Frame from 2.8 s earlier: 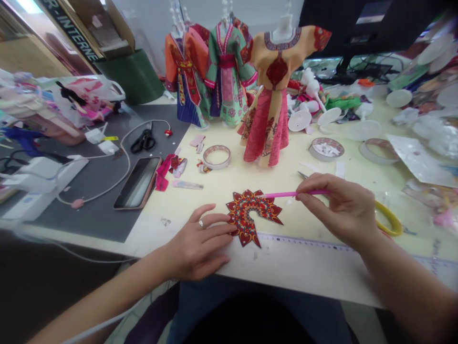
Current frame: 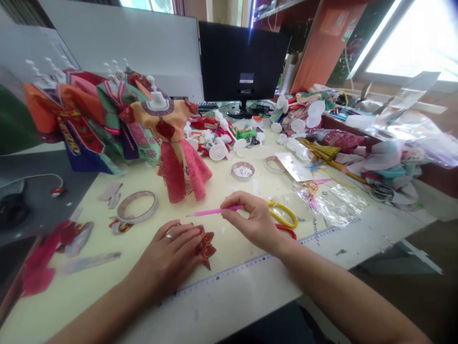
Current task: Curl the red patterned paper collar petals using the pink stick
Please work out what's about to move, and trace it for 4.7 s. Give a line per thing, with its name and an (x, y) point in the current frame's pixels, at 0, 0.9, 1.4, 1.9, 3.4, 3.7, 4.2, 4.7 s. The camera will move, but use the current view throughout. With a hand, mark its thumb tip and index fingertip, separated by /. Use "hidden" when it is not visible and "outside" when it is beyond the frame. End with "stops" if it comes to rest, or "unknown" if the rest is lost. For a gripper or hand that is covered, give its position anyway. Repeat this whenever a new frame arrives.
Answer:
pink stick tool: (217, 211) (211, 220) (213, 222) (216, 215) (197, 255) (196, 255) (197, 254) (208, 232)
red patterned paper collar: (204, 247) (202, 250) (204, 251) (201, 249) (179, 251) stops
left hand: (201, 255)/(207, 239) (194, 253)/(203, 240) (190, 256)/(203, 241) (194, 243)/(199, 233) (177, 232)/(181, 232) (177, 234)/(183, 234) stops
right hand: (223, 212)/(223, 210) (218, 221)/(218, 220) (219, 222)/(218, 221) (223, 215)/(223, 214) (206, 256)/(200, 257) (205, 256)/(200, 258) (206, 255)/(199, 256) (213, 232)/(212, 234)

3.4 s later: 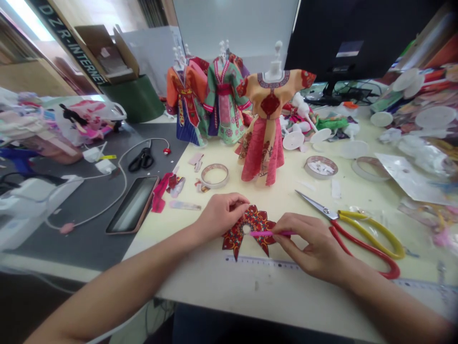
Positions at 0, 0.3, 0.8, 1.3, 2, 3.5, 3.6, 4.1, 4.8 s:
pink stick tool: (269, 233) (268, 233) (269, 233) (283, 217) (287, 211) (286, 212) (286, 212) (286, 212) (292, 212)
red patterned paper collar: (248, 223) (247, 223) (247, 223) (249, 223) (259, 227) (261, 229) stops
left hand: (249, 206)/(250, 207) (249, 207)/(251, 210) (250, 209)/(251, 211) (248, 208)/(249, 211) (255, 222)/(256, 223) (260, 227)/(263, 219) (260, 227)/(263, 219) (260, 228)/(263, 218) (260, 231)/(260, 221)
right hand: (278, 238)/(273, 237) (277, 238)/(272, 238) (277, 238)/(272, 236) (290, 219)/(288, 220) (292, 207)/(294, 213) (288, 205)/(300, 217) (288, 205)/(301, 218) (288, 205)/(302, 219) (297, 208)/(297, 213)

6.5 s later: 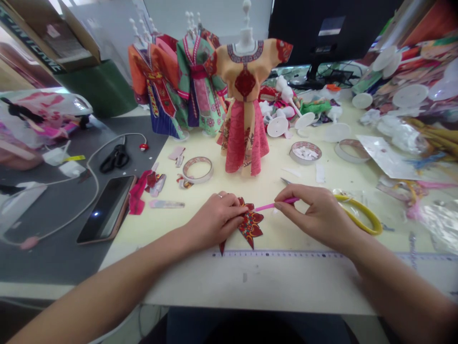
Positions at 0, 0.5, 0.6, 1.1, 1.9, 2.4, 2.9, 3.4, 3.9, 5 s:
pink stick tool: (273, 205) (271, 205) (271, 205) (271, 206) (271, 206) (270, 208) (275, 203) (277, 201) (279, 199) (281, 196)
left hand: (245, 217)/(253, 211) (246, 218)/(253, 212) (245, 218)/(252, 212) (246, 219)/(251, 214) (245, 220)/(250, 214) (246, 221)/(250, 215) (245, 223)/(248, 214) (246, 222)/(248, 213) (243, 216)/(249, 209) (243, 208)/(249, 209)
right hand: (278, 203)/(279, 207) (276, 202)/(276, 206) (277, 203)/(276, 207) (278, 203)/(277, 207) (276, 203)/(276, 208) (276, 205)/(276, 209) (282, 202)/(281, 204) (283, 200)/(283, 203) (285, 198)/(285, 201) (287, 197)/(287, 199)

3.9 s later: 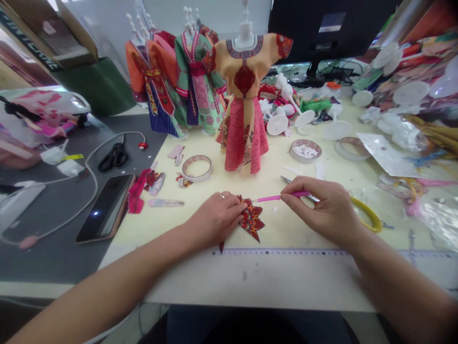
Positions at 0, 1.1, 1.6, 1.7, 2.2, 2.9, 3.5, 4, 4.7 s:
left hand: (243, 214)/(249, 207) (243, 206)/(249, 207) (245, 206)/(250, 207) (245, 206)/(250, 207) (248, 208)/(252, 208) (249, 210)/(249, 209) (247, 209)/(247, 211) (245, 203)/(245, 208) (242, 203)/(249, 204)
right hand: (284, 196)/(284, 199) (287, 194)/(287, 197) (279, 201)/(278, 205) (279, 201)/(278, 205) (278, 201)/(276, 204) (276, 194)/(278, 199) (276, 192)/(281, 200) (278, 191)/(284, 199) (286, 188)/(296, 198)

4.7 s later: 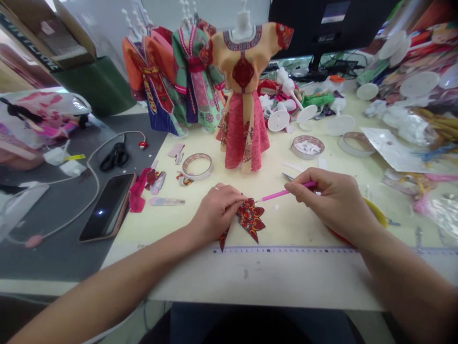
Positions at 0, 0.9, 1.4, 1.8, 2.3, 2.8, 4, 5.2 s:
pink stick tool: (285, 192) (279, 196) stops
left hand: (243, 201)/(250, 202) (246, 213)/(253, 208) stops
right hand: (288, 186)/(298, 195) (282, 192)/(285, 197) (276, 195)/(277, 200) (276, 194)/(278, 198) (277, 193)/(280, 198) stops

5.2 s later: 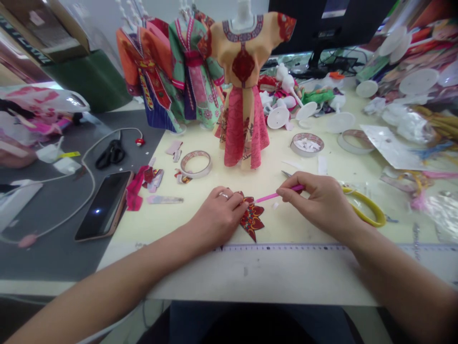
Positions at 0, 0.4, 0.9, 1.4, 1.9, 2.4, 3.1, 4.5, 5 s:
pink stick tool: (276, 195) (278, 192) (278, 192) (288, 175) (295, 163) (285, 174) (287, 180) (268, 138) (254, 141)
red patterned paper collar: (250, 218) (250, 216) (251, 216) (244, 214) (244, 212) (236, 209) (231, 209) stops
peach and pink doll dress on mannequin: (243, 90) (243, 90) (243, 90) (243, 90) (243, 90) (243, 90) (244, 93) (200, 89) (207, 88)
left hand: (243, 212)/(247, 208) (244, 212)/(250, 206) (245, 212)/(252, 201) (241, 206)/(242, 201) (239, 201)/(244, 191) (225, 188)/(232, 182) (253, 103)/(237, 84) (212, 93)/(204, 91) (217, 94)/(209, 87)
right hand: (280, 190)/(282, 195) (282, 187)/(284, 193) (282, 188)/(284, 192) (297, 171)/(298, 174) (307, 166)/(307, 166) (300, 169)/(294, 175) (303, 172)/(297, 181) (276, 137)/(270, 140) (260, 140)/(253, 141)

